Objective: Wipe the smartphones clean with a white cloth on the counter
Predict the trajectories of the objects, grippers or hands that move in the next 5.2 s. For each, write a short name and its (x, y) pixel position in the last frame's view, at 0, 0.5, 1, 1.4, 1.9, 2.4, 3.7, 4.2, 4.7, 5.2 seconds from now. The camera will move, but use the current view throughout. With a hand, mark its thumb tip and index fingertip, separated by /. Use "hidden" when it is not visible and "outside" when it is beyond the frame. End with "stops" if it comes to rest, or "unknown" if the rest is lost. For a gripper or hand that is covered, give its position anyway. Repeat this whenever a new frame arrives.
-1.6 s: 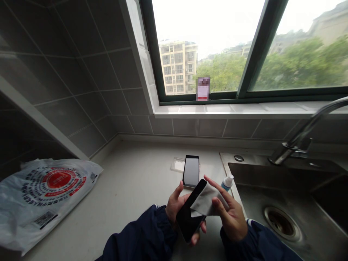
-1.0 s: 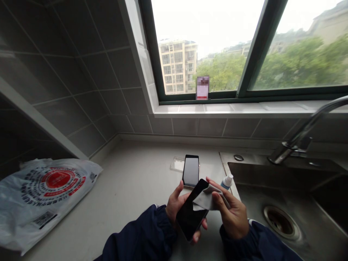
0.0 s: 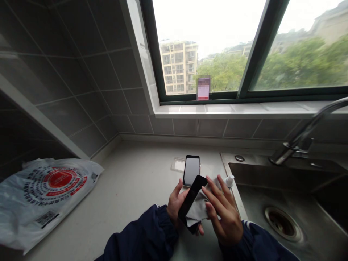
black smartphone: (195, 205) (192, 196) (190, 193) (189, 191) (189, 191) (187, 189) (192, 190) (190, 188) (196, 192) (200, 197)
white cloth: (199, 208) (195, 215) (195, 210) (195, 201) (194, 201) (191, 199) (187, 203) (192, 198) (189, 200) (189, 204)
left hand: (182, 179)/(207, 183) (180, 177)/(198, 176) (179, 177)/(195, 175) (178, 176)/(195, 174) (178, 177)/(196, 175) (175, 176)/(192, 174) (173, 177)/(196, 177) (173, 177)/(195, 175) (179, 180)/(202, 182) (183, 185)/(207, 193)
right hand: (210, 204)/(203, 188) (202, 209)/(195, 193) (203, 209)/(198, 200) (203, 209)/(199, 191) (202, 209)/(194, 194) (196, 215)/(191, 196) (193, 219)/(184, 207) (199, 210)/(190, 205) (193, 218)/(186, 211) (196, 215)/(187, 202)

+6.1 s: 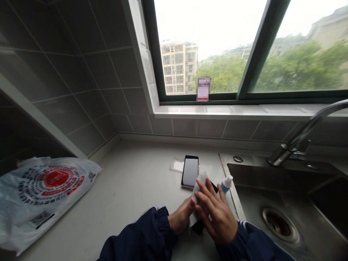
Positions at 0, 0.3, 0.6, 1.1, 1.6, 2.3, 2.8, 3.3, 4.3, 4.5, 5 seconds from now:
black smartphone: (205, 204) (204, 203) (205, 205) (204, 203) (199, 198) (197, 196) (198, 197) (195, 195) (187, 188) (189, 188) (194, 192)
white cloth: (198, 198) (195, 201) (198, 199) (195, 201) (189, 202) (188, 202) (188, 202) (186, 205) (184, 204) (188, 201) (189, 198)
left hand: (195, 198)/(209, 190) (194, 196)/(207, 188) (195, 196)/(208, 187) (193, 193)/(206, 187) (184, 184)/(206, 191) (184, 182)/(206, 188) (184, 183)/(206, 191) (181, 181)/(201, 189) (174, 179)/(189, 176) (175, 179)/(190, 175) (179, 184)/(200, 186)
right hand: (200, 206)/(195, 194) (199, 208)/(193, 195) (200, 206)/(196, 192) (199, 207)/(193, 191) (194, 217)/(189, 195) (190, 218)/(188, 195) (191, 218)/(188, 195) (188, 224)/(184, 199) (188, 225)/(183, 205) (192, 216)/(187, 208) (196, 216)/(188, 207)

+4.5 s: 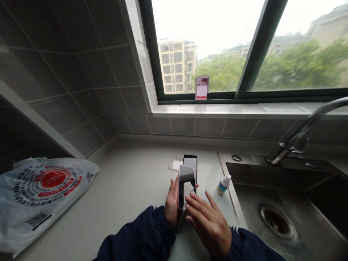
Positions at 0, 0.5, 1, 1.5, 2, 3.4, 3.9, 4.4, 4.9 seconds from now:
black smartphone: (187, 188) (192, 191) (196, 192) (196, 193) (190, 190) (188, 189) (182, 182) (183, 183) (187, 186)
left hand: (173, 179)/(188, 175) (177, 184)/(199, 186) (182, 188)/(204, 194) (177, 185)/(197, 180) (175, 179)/(192, 175) (176, 178)/(186, 172) (171, 175)/(184, 172) (174, 176)/(193, 178) (181, 180)/(200, 182)
right hand: (190, 215)/(185, 207) (194, 216)/(186, 206) (192, 217)/(184, 210) (192, 220)/(184, 216) (192, 216)/(186, 200) (198, 208)/(198, 188) (195, 216)/(189, 195) (191, 218)/(184, 198) (199, 210)/(187, 200)

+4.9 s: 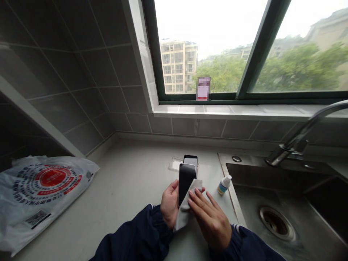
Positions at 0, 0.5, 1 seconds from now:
white cloth: (187, 204) (192, 197) (192, 199)
right hand: (199, 210)/(188, 200) (201, 211)/(189, 204) (202, 212)/(189, 207)

